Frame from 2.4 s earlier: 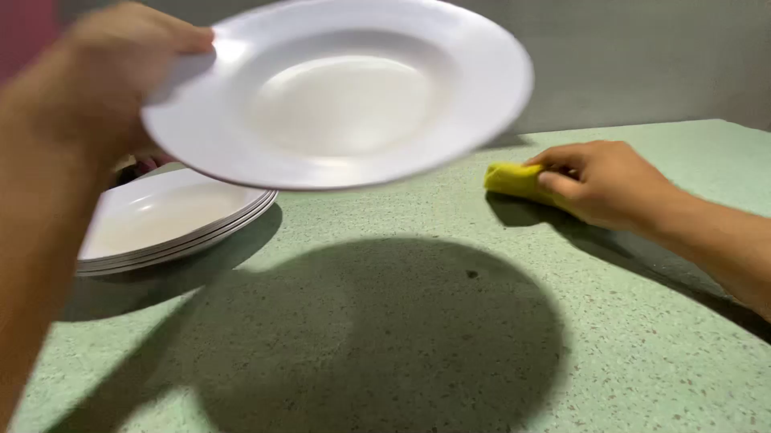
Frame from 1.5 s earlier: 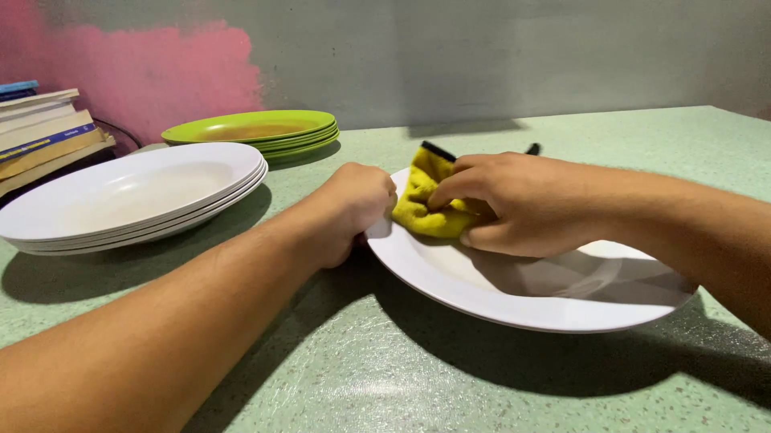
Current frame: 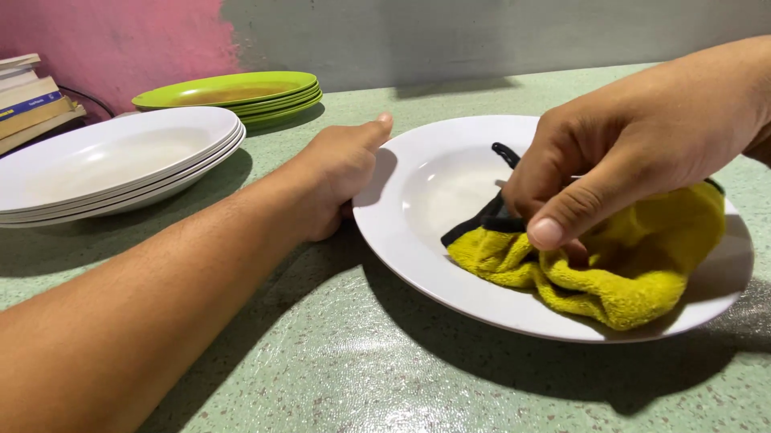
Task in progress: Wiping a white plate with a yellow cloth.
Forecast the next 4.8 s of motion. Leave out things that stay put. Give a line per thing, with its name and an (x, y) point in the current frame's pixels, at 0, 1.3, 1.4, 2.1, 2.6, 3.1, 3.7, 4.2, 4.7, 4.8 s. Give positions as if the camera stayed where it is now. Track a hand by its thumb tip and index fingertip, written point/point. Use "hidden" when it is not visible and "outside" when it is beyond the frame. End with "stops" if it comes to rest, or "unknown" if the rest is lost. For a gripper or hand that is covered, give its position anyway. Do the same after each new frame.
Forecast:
white plate: (548, 226) (527, 197) (529, 198) (531, 184) (546, 173) (542, 178) (546, 179) (548, 182) (552, 193) (554, 193)
yellow cloth with black trim: (590, 247) (451, 198) (446, 168) (568, 197) (495, 137) (490, 180) (550, 150) (550, 181) (506, 159) (529, 144)
left hand: (381, 106)/(397, 157) (378, 132)/(391, 150) (376, 128)/(393, 148) (368, 118)/(387, 152) (398, 141)/(408, 160) (388, 142)/(404, 156) (395, 136)/(403, 140) stops
right hand: (547, 237)/(596, 245) (432, 190)/(409, 165) (424, 190)/(405, 143) (556, 183)/(527, 170) (514, 181)/(501, 127) (479, 178)/(451, 146) (571, 165)/(545, 116) (572, 67)/(554, 76) (475, 155)/(488, 124) (509, 135)/(519, 105)

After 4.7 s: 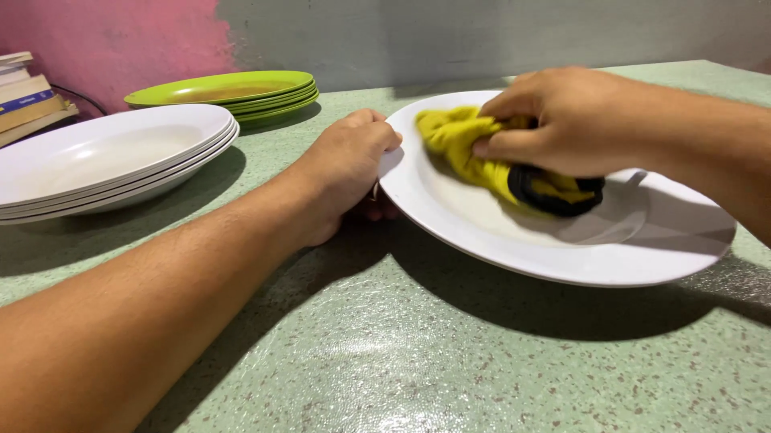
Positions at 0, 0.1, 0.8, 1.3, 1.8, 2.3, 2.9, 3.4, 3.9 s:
white plate: (552, 192) (553, 192) (557, 188) (553, 191) (540, 191) (545, 201) (552, 182) (544, 187) (541, 181)
yellow cloth with black trim: (506, 159) (529, 144) (508, 123) (478, 155) (538, 121) (453, 154) (544, 139) (544, 146) (544, 134)
left hand: (396, 137)/(406, 141) (396, 136)/(405, 141) (403, 124)/(411, 155) (395, 119)/(411, 154) (391, 132)/(407, 157) (392, 126)/(409, 152) (393, 128)/(409, 161) (393, 129)/(409, 163) (387, 118)/(401, 148)
right hand: (476, 154)/(489, 125) (510, 135)/(519, 106) (523, 145)/(503, 104) (492, 165)/(449, 144) (542, 126)/(523, 106) (446, 169)/(430, 147) (548, 139)/(526, 111) (552, 152)/(544, 123) (552, 137)/(534, 110)

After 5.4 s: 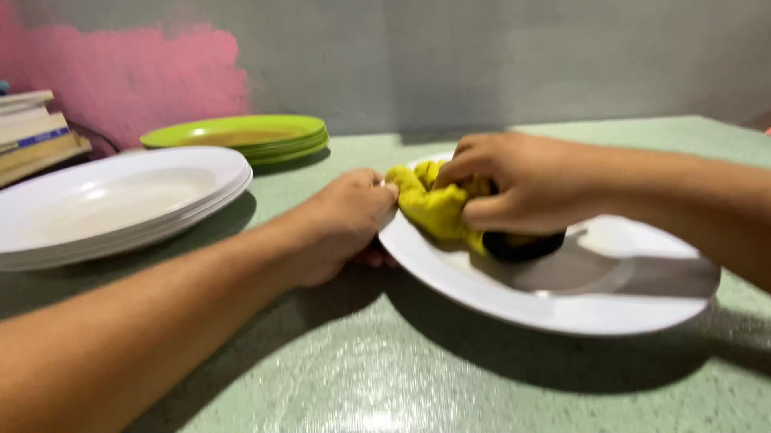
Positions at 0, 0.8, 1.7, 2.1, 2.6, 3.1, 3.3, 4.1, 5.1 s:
yellow cloth with black trim: (467, 213) (498, 205) (531, 180) (483, 252) (510, 224) (500, 267) (503, 233) (473, 240) (576, 257)
right hand: (464, 213)/(435, 183) (497, 218)/(479, 183) (528, 189)/(525, 153) (478, 273)/(443, 231) (499, 237)/(495, 179) (527, 300)/(464, 269) (495, 252)/(477, 204) (482, 248)/(444, 224) (590, 274)/(538, 255)

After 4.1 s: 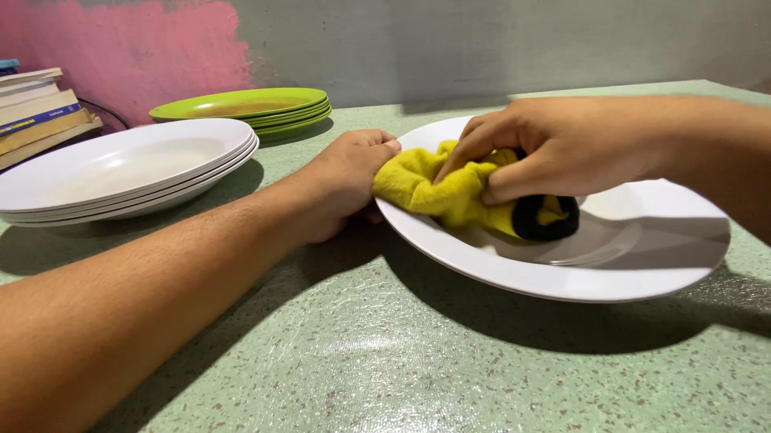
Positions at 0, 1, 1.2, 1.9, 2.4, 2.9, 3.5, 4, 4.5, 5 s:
white plate: (551, 210) (534, 192) (529, 192) (533, 197) (535, 205) stops
yellow cloth with black trim: (472, 192) (572, 205) (603, 167) (466, 152) (462, 147) (585, 212) (553, 129) (480, 192) (540, 175) (526, 160)
left hand: (399, 144)/(413, 163) (389, 140)/(402, 163) (389, 143)/(403, 163) (388, 140)/(404, 157) (384, 134)/(405, 157) (405, 159)/(408, 172) (398, 150)/(403, 175) stops
right hand: (481, 199)/(444, 179) (585, 220)/(535, 207) (604, 174)/(574, 164) (458, 181)/(432, 139) (473, 150)/(460, 119) (578, 207)/(560, 216) (538, 138)/(545, 112) (483, 206)/(450, 173) (539, 179)/(513, 144) (519, 162)/(509, 127)

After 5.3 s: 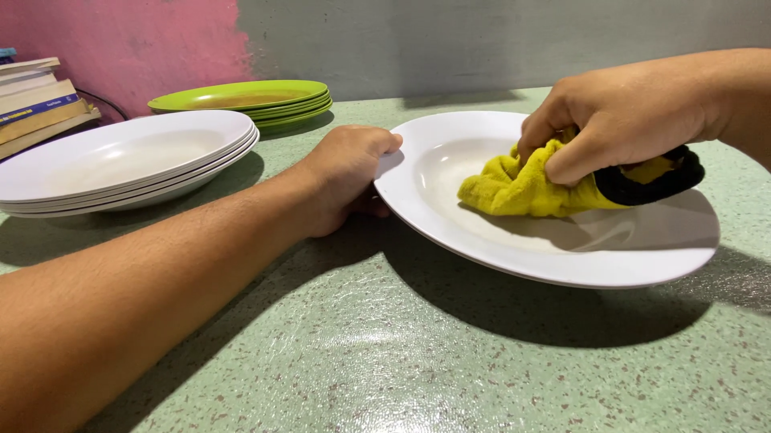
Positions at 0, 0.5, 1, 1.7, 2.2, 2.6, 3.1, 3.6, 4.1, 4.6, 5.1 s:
yellow cloth with black trim: (572, 180) (567, 184) (473, 173) (553, 163) (566, 188) (481, 171) (593, 165) (499, 203) (532, 142) (542, 212) (482, 166)
right hand: (561, 175)/(538, 158) (559, 184)/(531, 168) (471, 177)/(443, 162) (550, 159)/(537, 131) (563, 181)/(529, 160) (469, 177)/(466, 148) (571, 159)/(576, 136) (474, 207)/(459, 178) (510, 148)/(516, 117) (552, 209)/(503, 204) (468, 178)/(458, 150)

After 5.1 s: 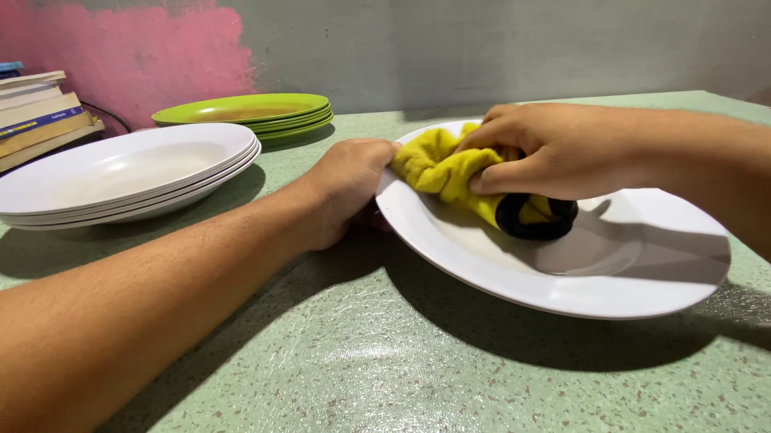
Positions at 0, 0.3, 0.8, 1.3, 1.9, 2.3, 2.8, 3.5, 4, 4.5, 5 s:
yellow cloth with black trim: (479, 180) (556, 177) (478, 201) (568, 196) (534, 168) (531, 197) (517, 153) (619, 193) (489, 170) (511, 219) (490, 170)
left hand: (399, 147)/(413, 169) (398, 145)/(411, 172) (399, 143)/(413, 168) (401, 143)/(412, 173) (402, 146)/(412, 175) (398, 144)/(411, 173) (399, 145)/(417, 171) (404, 153)/(410, 183) stops
right hand: (465, 192)/(456, 164) (550, 174)/(533, 139) (473, 211)/(453, 180) (557, 195)/(532, 168) (518, 170)/(520, 134) (520, 198)/(497, 169) (490, 168)/(513, 140) (607, 191)/(587, 182) (497, 180)/(470, 155) (512, 211)/(484, 174) (481, 180)/(472, 148)

